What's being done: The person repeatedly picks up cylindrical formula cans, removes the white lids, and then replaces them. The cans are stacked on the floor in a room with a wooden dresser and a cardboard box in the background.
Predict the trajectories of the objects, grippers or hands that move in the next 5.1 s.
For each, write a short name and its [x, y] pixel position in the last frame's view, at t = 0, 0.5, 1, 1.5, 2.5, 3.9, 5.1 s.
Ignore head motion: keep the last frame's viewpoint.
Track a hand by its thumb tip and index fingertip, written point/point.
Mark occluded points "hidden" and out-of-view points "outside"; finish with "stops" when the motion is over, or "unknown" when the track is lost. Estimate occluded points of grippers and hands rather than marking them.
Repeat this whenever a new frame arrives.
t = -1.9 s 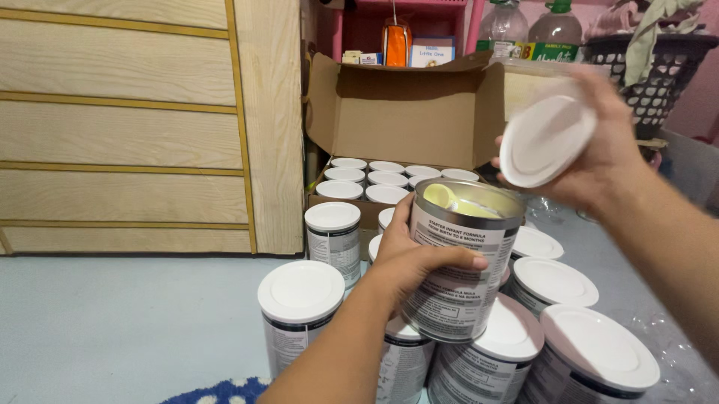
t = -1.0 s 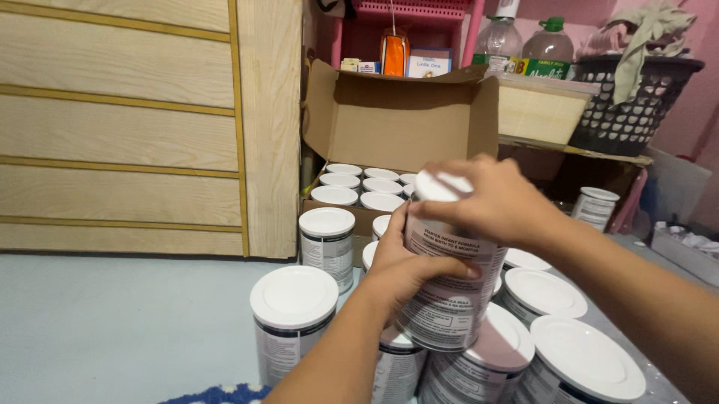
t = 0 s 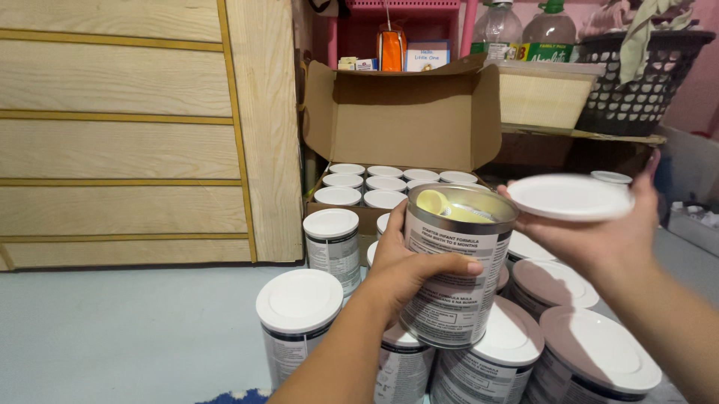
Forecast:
white plastic can lid: [568, 198] [454, 187] [453, 196] [575, 131] [513, 134] [554, 210] [456, 190]
right hand: [655, 168]/[546, 180] [416, 213]/[431, 171] [416, 212]/[427, 181] [621, 77]/[559, 80] [477, 129]/[471, 97] [584, 153]/[546, 187] [420, 213]/[427, 175]

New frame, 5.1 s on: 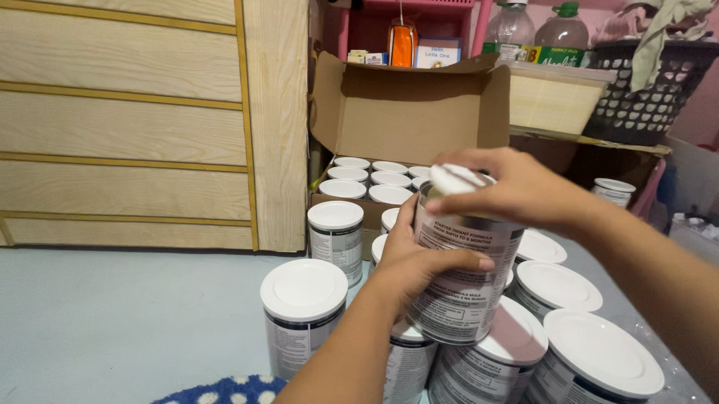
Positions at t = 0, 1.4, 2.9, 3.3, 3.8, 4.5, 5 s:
white plastic can lid: [472, 186] [520, 157] [570, 219] [554, 147] [472, 175] [579, 202] [500, 173]
right hand: [436, 208]/[441, 171] [519, 113]/[494, 129] [605, 184]/[546, 203] [562, 87]/[529, 116] [459, 162]/[455, 162] [630, 171]/[565, 184] [464, 139]/[456, 157]

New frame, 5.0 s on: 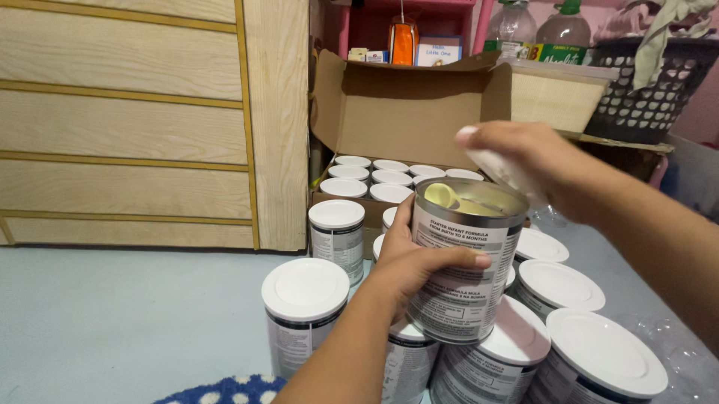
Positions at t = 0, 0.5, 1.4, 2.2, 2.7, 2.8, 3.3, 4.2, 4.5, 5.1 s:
infant formula can: [463, 267] [460, 267] [470, 273] [466, 277] [459, 282] [463, 281] [463, 279] [468, 271] [473, 275] [467, 274]
white plastic can lid: [503, 171] [470, 168] [474, 201] [474, 200] [469, 209] [472, 210] [469, 205] [481, 199] stops
left hand: [481, 263]/[434, 193] [477, 262]/[435, 192] [437, 172]/[432, 184] [426, 178]/[420, 175] [436, 174]/[431, 175] [430, 170]/[434, 172] [388, 184]/[394, 193] [432, 187]/[441, 210] [451, 186]/[439, 189] [475, 201]/[450, 193]
right hand: [467, 136]/[458, 154] [451, 175]/[447, 167] [472, 175]/[469, 179] [485, 177]/[482, 182] [469, 176]/[474, 176] [448, 162]/[451, 163] [419, 210]/[431, 183] [502, 198]/[551, 167] [502, 200]/[524, 193] [498, 207]/[489, 211]

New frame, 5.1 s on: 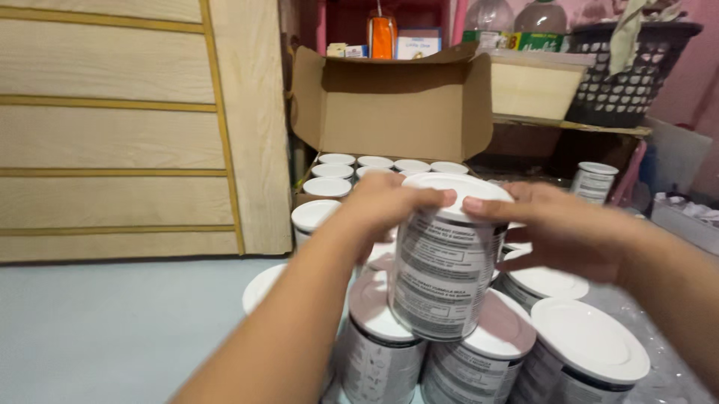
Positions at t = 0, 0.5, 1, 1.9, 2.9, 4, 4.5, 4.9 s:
infant formula can: [443, 269] [400, 249] [305, 201] [285, 208] [287, 235] [317, 259] stops
white plastic can lid: [455, 195] [415, 182] [343, 158] [329, 193] [315, 244] [308, 245] stops
infant formula can: hidden hidden hidden hidden [468, 235] [488, 236] [532, 178] [492, 154]
white plastic can lid: [508, 236] [508, 236] [508, 236] [508, 236] [508, 236] [496, 216] [538, 133] [493, 90]
left hand: [446, 194]/[423, 186] [380, 149]/[371, 150] [311, 139]/[294, 132] [308, 159]/[295, 148] [299, 244]/[289, 239] [330, 245]/[298, 230] [326, 249]/[296, 237] [407, 205]/[359, 178]
right hand: [470, 199]/[464, 203] [440, 170]/[430, 180] [360, 152]/[360, 153] [338, 173]/[342, 179] [329, 211]/[323, 210] [484, 228]/[527, 200] [522, 148]/[568, 102] [483, 105]/[521, 53]

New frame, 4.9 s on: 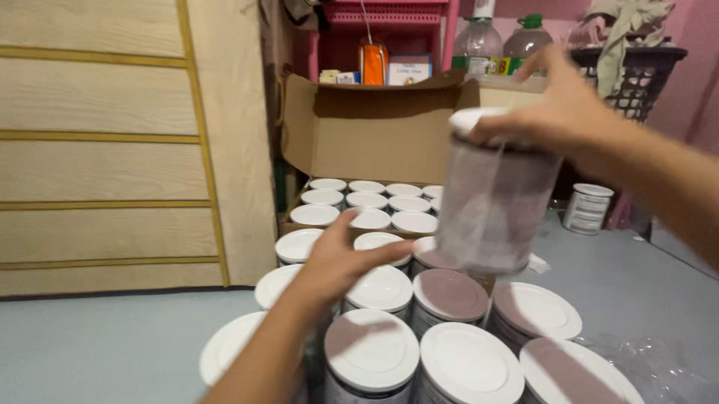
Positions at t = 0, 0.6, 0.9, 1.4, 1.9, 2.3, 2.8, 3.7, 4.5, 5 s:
infant formula can: [497, 200] [423, 324] [420, 321] [416, 325] [423, 333] [412, 323] [408, 319] [409, 317] [404, 326] [407, 318]
white plastic can lid: [494, 123] [419, 238] [426, 236] [421, 239] [434, 232] [423, 233] [432, 174] [552, 234] [395, 237] [485, 166]
left hand: [402, 251]/[350, 214] [456, 309]/[367, 222] [456, 307]/[366, 216] [453, 313]/[376, 219] [454, 317]/[379, 218] [447, 312]/[375, 220] [452, 307]/[379, 218] [452, 307]/[375, 217] stops
right hand: [484, 138]/[523, 82] [398, 251]/[415, 180] [389, 189]/[405, 218] [387, 192]/[405, 200] [402, 164]/[431, 173] [381, 182]/[430, 215] [420, 188]/[447, 134] [631, 206]/[544, 212] [383, 256]/[383, 202] [501, 112]/[475, 124]

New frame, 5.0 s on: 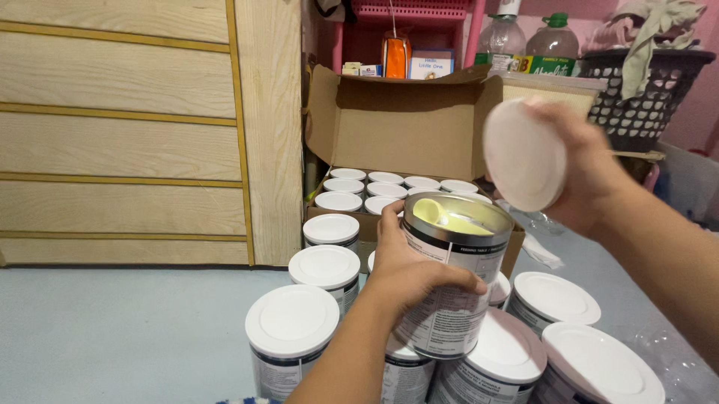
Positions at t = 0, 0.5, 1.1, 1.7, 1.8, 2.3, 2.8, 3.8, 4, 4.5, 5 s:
white plastic can lid: [524, 155] [562, 201] [480, 158] [446, 191] [453, 157] [563, 191] [567, 142] [519, 164] [584, 169] [594, 261] [455, 180]
right hand: [536, 109]/[507, 120] [617, 184]/[533, 191] [445, 140]/[439, 129] [414, 209]/[418, 172] [431, 156]/[428, 161] [628, 155]/[552, 166] [629, 88]/[554, 102] [534, 117]/[505, 128] [651, 121]/[569, 132] [652, 236]/[578, 254] [433, 203]/[429, 172]

